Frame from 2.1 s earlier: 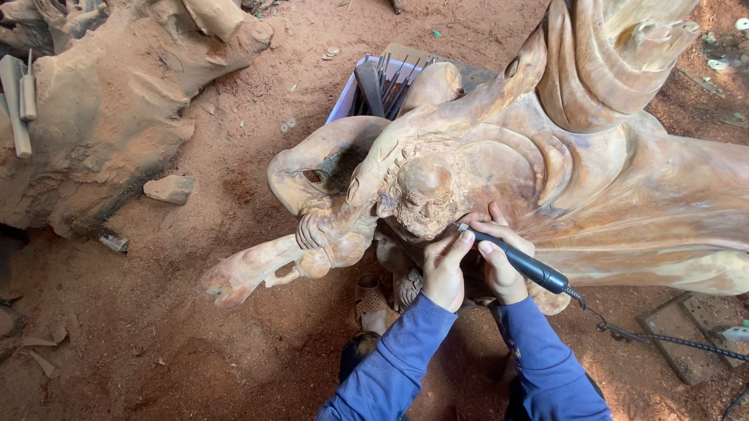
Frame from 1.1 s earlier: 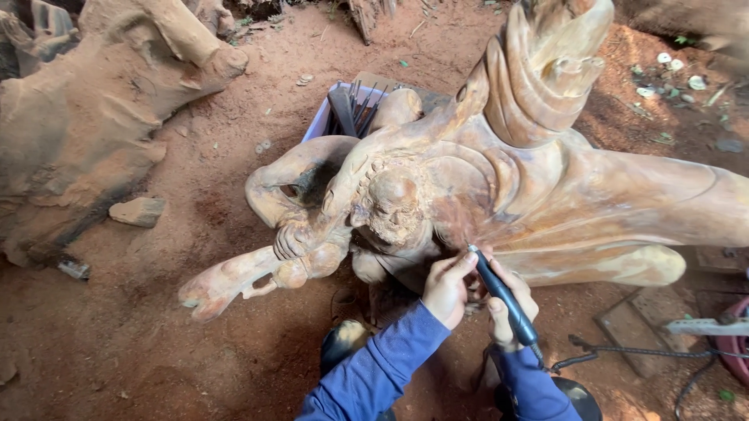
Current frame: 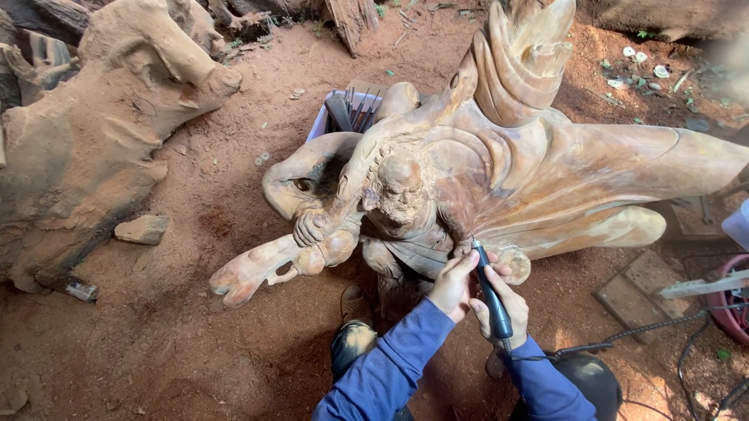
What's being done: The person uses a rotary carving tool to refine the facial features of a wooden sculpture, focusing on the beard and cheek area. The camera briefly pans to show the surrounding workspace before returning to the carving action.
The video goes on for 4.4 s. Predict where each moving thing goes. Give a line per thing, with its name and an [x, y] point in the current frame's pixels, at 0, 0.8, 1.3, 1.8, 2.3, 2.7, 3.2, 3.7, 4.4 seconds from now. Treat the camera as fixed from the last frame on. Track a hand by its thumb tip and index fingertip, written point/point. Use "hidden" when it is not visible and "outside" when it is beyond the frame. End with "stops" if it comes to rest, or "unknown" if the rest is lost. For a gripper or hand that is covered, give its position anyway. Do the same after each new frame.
black corded rotary carving tool: [491, 291] [524, 298] [503, 229] [493, 213] [487, 213] [487, 213] [497, 235] [494, 242] [499, 224]
left hand: [478, 250]/[497, 256] [496, 256]/[504, 259] [463, 212]/[470, 213] [457, 196]/[463, 193] [449, 200]/[453, 193] [449, 199]/[453, 192] [459, 215]/[470, 206] [458, 222]/[474, 214] [459, 208]/[469, 206]
right hand: [474, 300]/[490, 268] [495, 284]/[501, 260] [474, 219]/[467, 209] [463, 208]/[455, 196] [456, 205]/[451, 193] [455, 205]/[450, 194] [483, 220]/[466, 207] [487, 230]/[473, 211] [461, 210]/[457, 203]

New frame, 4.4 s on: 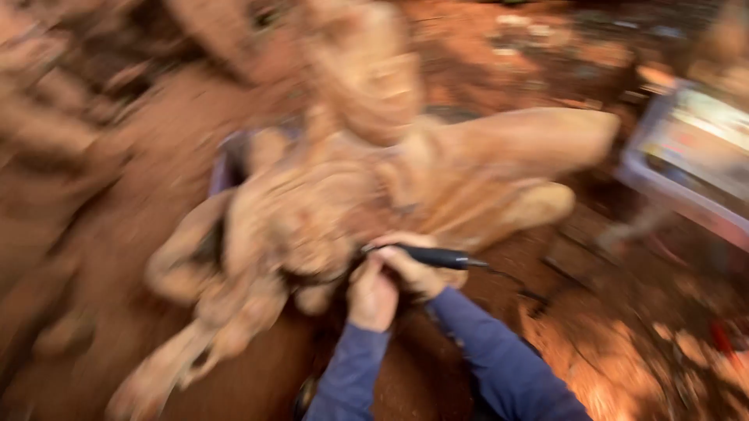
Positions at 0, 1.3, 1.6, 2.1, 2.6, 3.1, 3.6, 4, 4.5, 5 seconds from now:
black corded rotary carving tool: [421, 254] [404, 237] [404, 237] [405, 235] [402, 235] [406, 239] [405, 241] [407, 243] [404, 247] [402, 247]
left hand: [378, 249]/[386, 243] [356, 236]/[360, 229] [356, 236]/[360, 229] [360, 235]/[366, 229] [357, 234]/[363, 229] [362, 239]/[366, 233] stops
right hand: [377, 253]/[373, 244] [368, 237]/[362, 229] [368, 237]/[362, 229] [368, 235]/[361, 227] [368, 235]/[361, 227] [371, 240]/[364, 231] [370, 240]/[363, 232] stops

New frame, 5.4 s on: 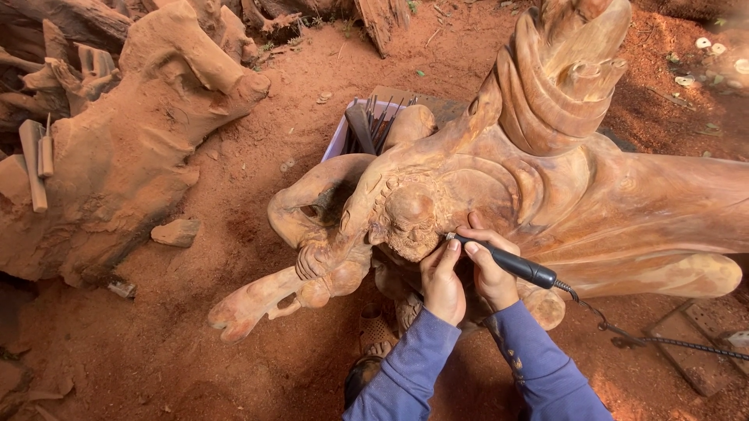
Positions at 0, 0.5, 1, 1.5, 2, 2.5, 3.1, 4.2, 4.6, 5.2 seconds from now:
black corded rotary carving tool: [506, 258] [509, 257] [505, 254] [510, 264] [507, 260] [508, 258] [516, 266] [508, 258] [520, 275] [507, 335]
left hand: [461, 237]/[468, 230] [464, 236]/[470, 230] [462, 235]/[468, 228] [467, 239]/[473, 233] [463, 238]/[471, 234] [463, 238]/[470, 233] [475, 241]/[480, 234] [464, 237]/[468, 232] [476, 253]/[479, 251] [476, 285]/[479, 294]
right hand: [467, 243]/[463, 230] [470, 242]/[465, 228] [469, 239]/[463, 224] [473, 246]/[467, 232] [469, 244]/[464, 231] [469, 244]/[464, 232] [484, 248]/[474, 234] [473, 242]/[466, 230] [492, 261]/[476, 244] [471, 313]/[476, 285]

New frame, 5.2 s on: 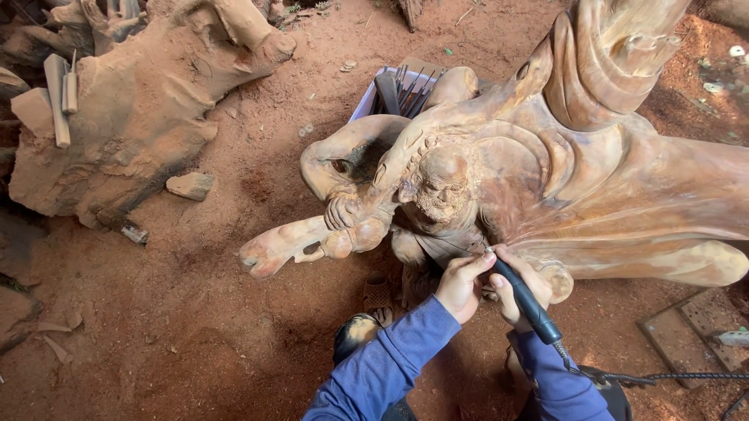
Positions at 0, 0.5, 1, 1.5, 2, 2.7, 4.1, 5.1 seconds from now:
black corded rotary carving tool: [523, 297] [561, 275] [547, 199] [540, 194] [546, 249] [476, 273] [473, 274] [491, 265]
left hand: [497, 251]/[499, 258] [516, 252]/[517, 259] [498, 189]/[509, 190] [495, 193]/[508, 193] [497, 213]/[506, 214] [465, 225]/[472, 226] [467, 224]/[468, 230] [472, 224]/[478, 228]
right hand: [492, 274]/[498, 249] [529, 259]/[520, 241] [500, 186]/[493, 176] [493, 183]/[492, 181] [511, 220]/[512, 207] [455, 255]/[464, 228] [452, 257]/[462, 229] [473, 249]/[476, 224]

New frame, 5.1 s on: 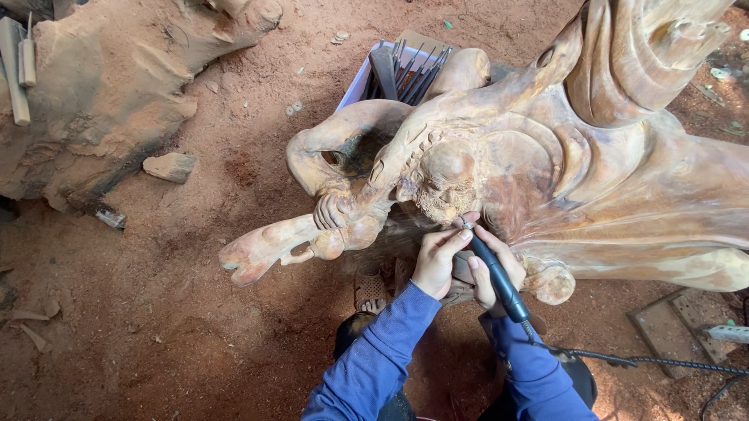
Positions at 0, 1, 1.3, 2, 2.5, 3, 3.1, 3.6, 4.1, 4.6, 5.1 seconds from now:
black corded rotary carving tool: [496, 274] [529, 278] [542, 274] [529, 250] [531, 247] [535, 245] stops
left hand: [478, 228]/[484, 233] [492, 244]/[497, 241] [500, 246]/[505, 241] [500, 218]/[507, 219] [497, 218]/[502, 214] [499, 216]/[505, 219] [504, 216]/[510, 224] [500, 213]/[506, 212] [506, 215]/[510, 221] [503, 211]/[508, 218] [501, 211]/[505, 218]
right hand: [476, 254]/[481, 227] [510, 261]/[498, 237] [525, 257]/[509, 234] [504, 240]/[498, 217] [506, 234]/[497, 216] [505, 230]/[495, 211] [512, 230]/[499, 210] [504, 230]/[493, 211] [512, 229]/[497, 210] stops

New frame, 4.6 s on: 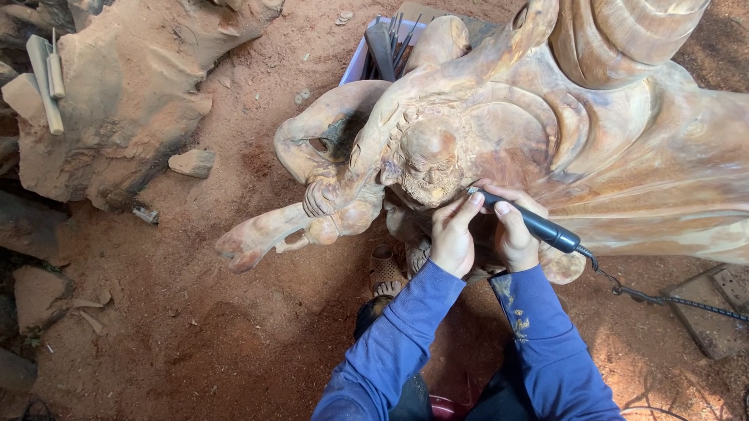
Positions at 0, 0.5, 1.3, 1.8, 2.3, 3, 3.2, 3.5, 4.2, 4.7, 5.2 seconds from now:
black corded rotary carving tool: [528, 219] [528, 218] [529, 217] [528, 217] [529, 216] [540, 202] stops
left hand: [486, 188]/[492, 194] [487, 188]/[492, 194] [489, 189]/[493, 194] [488, 187]/[491, 188] [489, 187]/[492, 193] [492, 179]/[497, 180] [492, 176]/[496, 177] stops
right hand: [499, 204]/[488, 186] [501, 201]/[492, 183] [502, 202]/[492, 182] [500, 202]/[491, 181] [502, 200]/[493, 179] [504, 186]/[499, 171] stops

